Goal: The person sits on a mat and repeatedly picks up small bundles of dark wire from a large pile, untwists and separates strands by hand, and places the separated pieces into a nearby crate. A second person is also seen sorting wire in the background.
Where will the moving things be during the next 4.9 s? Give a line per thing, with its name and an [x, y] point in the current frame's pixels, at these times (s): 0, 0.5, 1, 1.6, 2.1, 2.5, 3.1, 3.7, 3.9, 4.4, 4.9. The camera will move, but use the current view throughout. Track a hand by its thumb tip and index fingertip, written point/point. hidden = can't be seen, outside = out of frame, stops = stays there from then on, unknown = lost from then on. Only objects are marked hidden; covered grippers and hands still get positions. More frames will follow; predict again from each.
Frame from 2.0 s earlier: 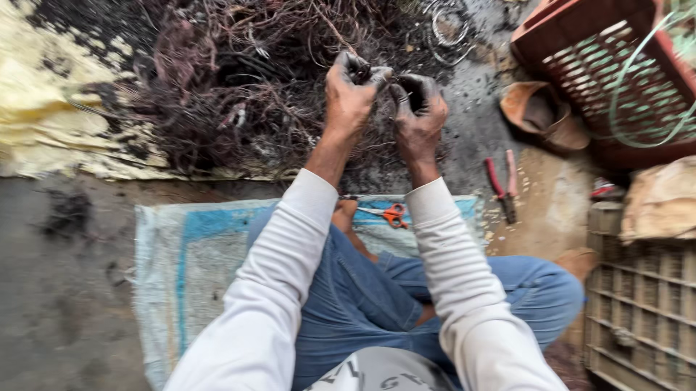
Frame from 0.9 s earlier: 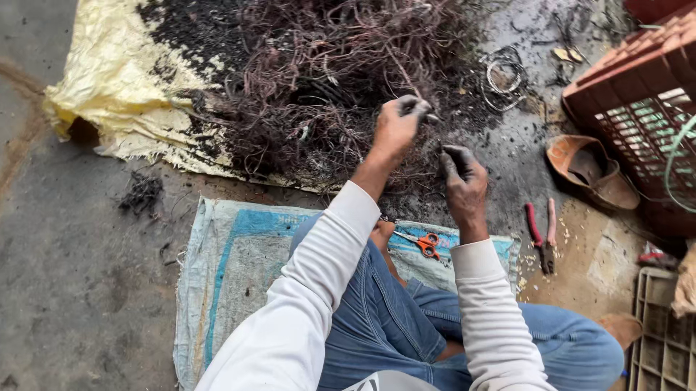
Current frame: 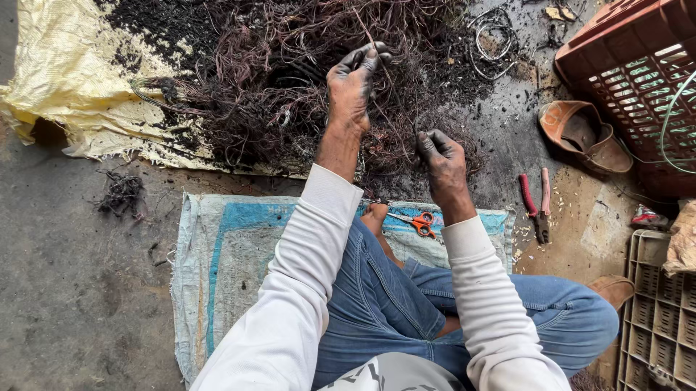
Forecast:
long thin copper wire strand: [383, 87] [416, 87] [418, 82] [413, 102] [409, 107] [399, 101] [395, 103] [392, 102] [393, 100] [362, 67] [280, 14]
left hand: [375, 53]/[378, 50] [349, 44]/[357, 37] [347, 61]/[350, 49] [388, 65]/[385, 60] [383, 66]/[381, 61] [368, 60]/[370, 55] [366, 55]/[368, 54] [367, 57]/[369, 56] [367, 52]/[375, 53] [354, 48]/[357, 41] [281, 16]/[280, 11]
right hand: [422, 136]/[418, 145] [501, 117]/[493, 105] [506, 113]/[494, 99] [481, 127]/[468, 116] [473, 137]/[464, 121] [467, 136]/[460, 117] [446, 144]/[441, 130] [420, 135]/[421, 119] [414, 142]/[412, 128] [392, 169]/[393, 146] [437, 204]/[444, 180]

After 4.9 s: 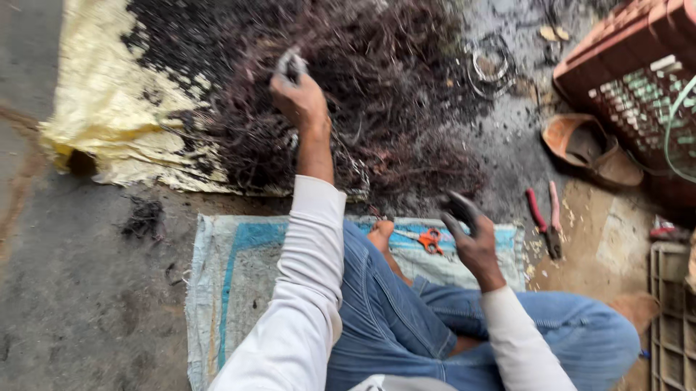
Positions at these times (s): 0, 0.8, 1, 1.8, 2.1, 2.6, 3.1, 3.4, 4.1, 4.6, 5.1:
small tangled bundle of fine dark wire: [433, 168] [433, 168] [433, 168] [477, 167] [486, 163] [518, 178] [519, 166] [510, 160] [464, 123] [450, 116] [434, 131]
left hand: [294, 59]/[293, 55] [382, 89]/[379, 84] [394, 90]/[391, 90] [458, 143]/[457, 139] [443, 162]/[452, 150] [457, 176]/[457, 171] [453, 149]/[450, 141] [481, 194]/[482, 139] [435, 117]/[445, 120] [409, 100]/[429, 100] [416, 97]/[430, 96]
right hand: [445, 216]/[450, 193] [514, 209]/[515, 193] [505, 181]/[507, 168] [520, 166]/[518, 159] [531, 165]/[529, 161] [592, 171]/[591, 168] [620, 163]/[623, 157] [590, 148]/[602, 135] [503, 141]/[506, 130] [490, 138]/[491, 130] [455, 170]/[459, 163]

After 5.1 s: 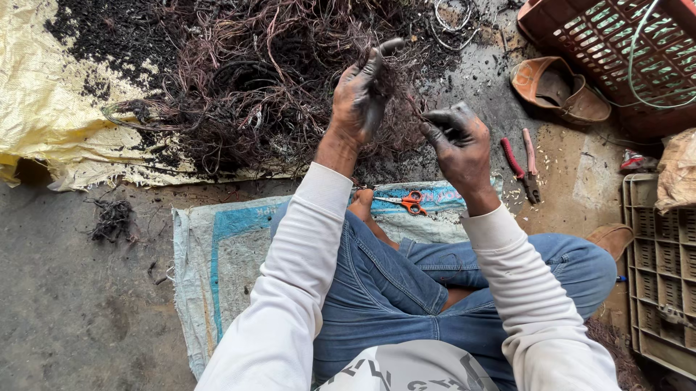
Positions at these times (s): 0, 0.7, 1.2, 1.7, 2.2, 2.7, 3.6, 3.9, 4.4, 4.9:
small tangled bundle of fine dark wire: [396, 89] [412, 84] [428, 65] [387, 82] [413, 85] [416, 87] [402, 93] [406, 94] [407, 102] [419, 98]
left hand: [371, 53]/[386, 51] [395, 74]/[415, 32] [380, 61]/[396, 36] [366, 57]/[373, 21] [404, 93]/[417, 43] [410, 95]/[425, 66] [409, 84]/[409, 78] [408, 89]/[412, 80] [409, 87]/[414, 82] [414, 83]/[412, 92]
right hand: [421, 128]/[424, 120] [422, 95]/[432, 69] [448, 59]/[446, 51] [413, 147]/[391, 119] [429, 84]/[425, 71] [425, 75]/[426, 62] [513, 42]/[512, 13] [427, 93]/[432, 77] [428, 101]/[432, 87] [466, 81]/[460, 79]

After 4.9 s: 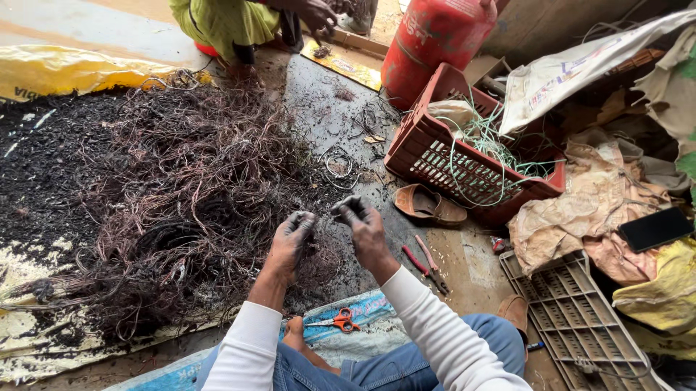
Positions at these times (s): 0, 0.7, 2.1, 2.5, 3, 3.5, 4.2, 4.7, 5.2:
small tangled bundle of fine dark wire: [318, 226] [316, 234] [308, 241] [302, 242] [298, 228] [283, 230] [284, 228] [289, 237] [298, 241]
left hand: [310, 216]/[311, 223] [316, 225]/[318, 232] [317, 233]/[317, 234] [307, 230]/[310, 228] [288, 214]/[299, 215] [266, 213]/[281, 208] [279, 215]/[274, 203] [275, 226]/[272, 198] [300, 229]/[285, 208]
right hand: [344, 209]/[340, 208] [354, 197]/[355, 192] [339, 202]/[339, 201] [379, 173]/[384, 171] [316, 219]/[310, 199] [294, 252]/[290, 227] [296, 239]/[290, 223] [304, 251]/[303, 241] [303, 239]/[305, 233]

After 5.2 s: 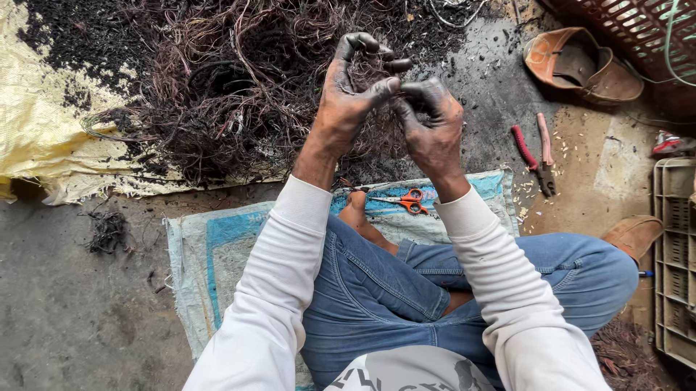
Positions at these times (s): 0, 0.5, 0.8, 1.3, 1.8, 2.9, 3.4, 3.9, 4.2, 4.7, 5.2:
small tangled bundle of fine dark wire: [387, 103] [380, 97] [393, 78] [380, 72] [366, 92] [378, 86] [383, 85] [379, 90] [392, 88] [395, 101] [414, 97]
left hand: [394, 86]/[379, 49] [367, 85]/[363, 44] [406, 93]/[398, 67] [365, 65]/[378, 42] [339, 52]/[364, 58] [373, 64]/[383, 59] [360, 52]/[375, 40] [346, 48]/[362, 46] [383, 69]/[369, 59] [391, 74]/[381, 70] [407, 100]/[407, 94]
right hand: [395, 101]/[399, 93] [404, 87]/[399, 73] [408, 61]/[412, 47] [426, 71]/[418, 53] [389, 111]/[380, 100] [393, 80]/[393, 70] [400, 95]/[403, 83] [409, 107]/[411, 98] [415, 101]/[417, 87] [419, 98]/[417, 89] [438, 91]/[440, 78]

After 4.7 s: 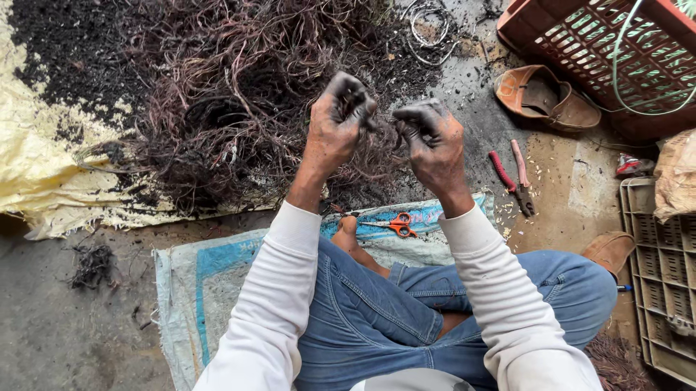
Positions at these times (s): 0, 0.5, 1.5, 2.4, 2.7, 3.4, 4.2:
small tangled bundle of fine dark wire: [378, 124] [396, 121] [393, 127] [398, 116] [402, 129] [396, 120] [397, 119]
left hand: [374, 100]/[365, 97] [390, 123]/[389, 118] [398, 122]/[399, 116] [394, 113]/[394, 109] [397, 135]/[397, 128] [387, 109]/[375, 106] [392, 112]/[395, 110]
right hand: [401, 121]/[398, 113] [417, 114]/[418, 103] [440, 112]/[430, 101] [414, 132]/[418, 118] [436, 130]/[432, 117] [409, 132]/[415, 123] [431, 117]/[426, 113]

